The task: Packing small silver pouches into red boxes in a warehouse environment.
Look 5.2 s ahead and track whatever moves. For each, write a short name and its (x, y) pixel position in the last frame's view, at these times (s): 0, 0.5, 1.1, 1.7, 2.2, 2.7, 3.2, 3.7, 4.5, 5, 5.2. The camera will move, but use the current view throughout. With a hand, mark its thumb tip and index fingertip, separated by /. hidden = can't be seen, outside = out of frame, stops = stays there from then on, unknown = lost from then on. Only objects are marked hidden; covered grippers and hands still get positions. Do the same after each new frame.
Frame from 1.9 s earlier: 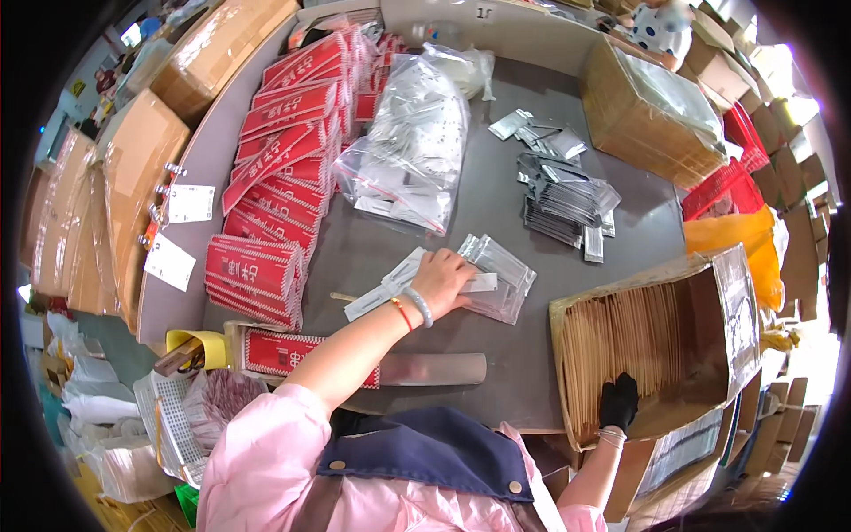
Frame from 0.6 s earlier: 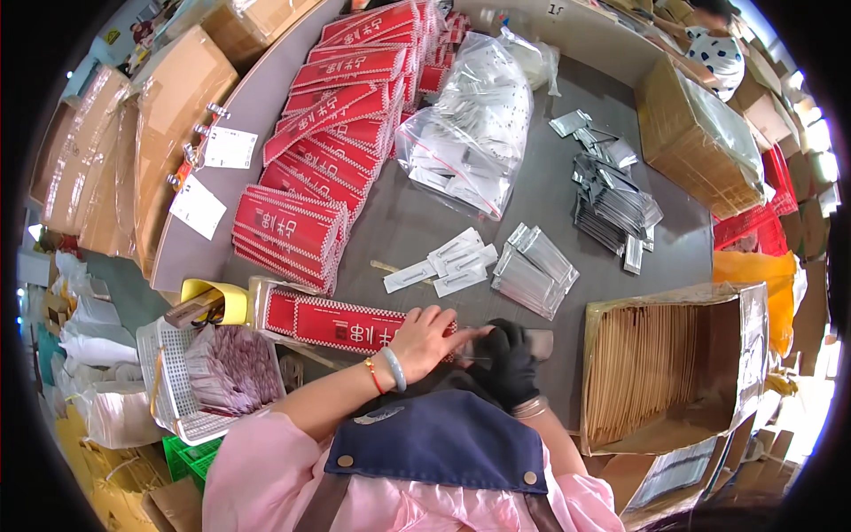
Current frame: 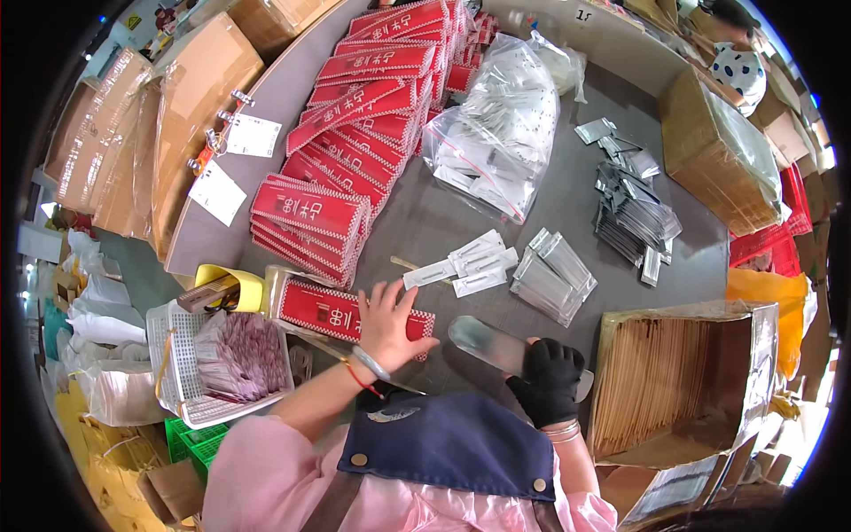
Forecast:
flat metal guide blade: (516, 356) (489, 355) (500, 365) (474, 349) (474, 349) (474, 349) (474, 349) (505, 352) (511, 362) (475, 354) (475, 354)
red printed paper sleeve: (354, 318) (357, 317) (355, 318) (354, 318) (354, 318) (354, 318) (360, 321) (369, 324) (299, 243) stops
small white packet: hidden hidden (479, 280) (478, 276) (540, 286) (526, 319) (472, 354) hidden hidden hidden hidden
small silver pouch: hidden hidden hidden (542, 289) (542, 289) (528, 322) (478, 354) hidden hidden hidden hidden
pair of wooden chopsticks: hidden hidden hidden hidden hidden (588, 355) (480, 347) (479, 346) hidden hidden hidden
left hand: (424, 336)/(412, 288) (434, 347)/(409, 290) (434, 342)/(407, 288) (472, 290)/(467, 282) (520, 287)/(533, 265) (506, 325)/(502, 310) (438, 367)/(448, 326) (462, 361)/(481, 335) (435, 343)/(408, 286) (482, 281)/(478, 264) (478, 281)/(473, 274)
right hand: (510, 377)/(532, 345) (476, 374)/(491, 341) (484, 382)/(498, 346) (630, 395)/(644, 389) (634, 408)/(639, 406) (571, 370)/(571, 366) (521, 367)/(519, 355) (479, 367)/(496, 336) (499, 381)/(520, 346) (574, 366)/(593, 349) (631, 400)/(645, 396)

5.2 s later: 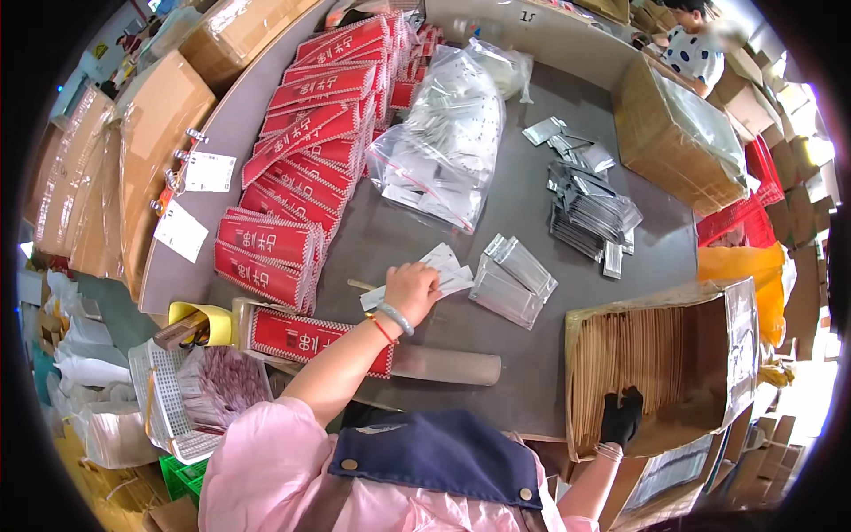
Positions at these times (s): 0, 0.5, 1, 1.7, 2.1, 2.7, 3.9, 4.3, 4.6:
flat metal guide blade: (441, 366) (441, 366) (441, 366) (471, 356) (497, 342) (465, 371) (454, 363) stops
red printed paper sleeve: (319, 343) (319, 343) (324, 343) (336, 346) (288, 244) (265, 236) stops
small white packet: (449, 283) (502, 302) (450, 367) hidden hidden hidden hidden hidden hidden
small white packet: hidden hidden (448, 285) (448, 285) (448, 285) (448, 285) (487, 288) (447, 362) (438, 364)
small silver pouch: (507, 293) (508, 302) (455, 368) hidden hidden hidden hidden hidden hidden
small silver pouch: hidden hidden hidden hidden hidden (503, 290) (509, 295) (458, 364) (443, 365)
pair of wooden chopsticks: hidden hidden (481, 359) (444, 353) hidden hidden hidden hidden hidden
pair of wooden chopsticks: hidden hidden hidden hidden hidden hidden hidden (491, 350) (439, 362)
left hand: (437, 294)/(431, 288) (480, 299)/(492, 277) (419, 375)/(421, 349) (429, 363)/(445, 338) (346, 286)/(350, 274) (404, 361)/(371, 308) (487, 300)/(496, 282) (424, 371)/(427, 345) (416, 383)/(422, 340)
right hand: (609, 393)/(623, 387) (608, 404)/(616, 399) (518, 377)/(515, 368) (441, 372)/(453, 344) (493, 371)/(511, 339) (457, 387)/(469, 353) (613, 401)/(622, 398) (541, 378)/(537, 365) (484, 369)/(476, 356)

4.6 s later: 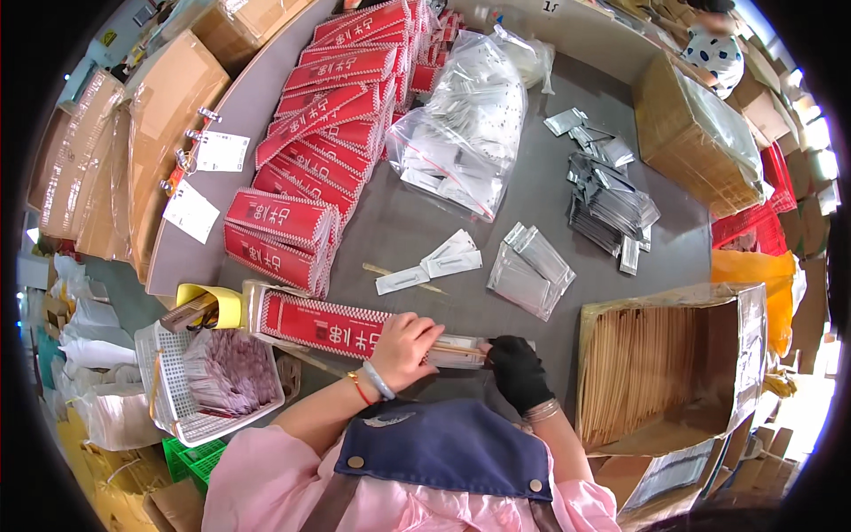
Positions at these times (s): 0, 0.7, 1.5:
flat metal guide blade: (476, 352) (498, 341) (472, 359)
red printed paper sleeve: (346, 330) (329, 289) (278, 217)
red printed paper sleeve: hidden (308, 327) (337, 327)
left hand: (428, 371)/(436, 327) (413, 328)/(417, 326) (417, 349)/(386, 296)
right hand: (497, 359)/(490, 345) (499, 367)/(516, 330) (457, 377)/(471, 343)

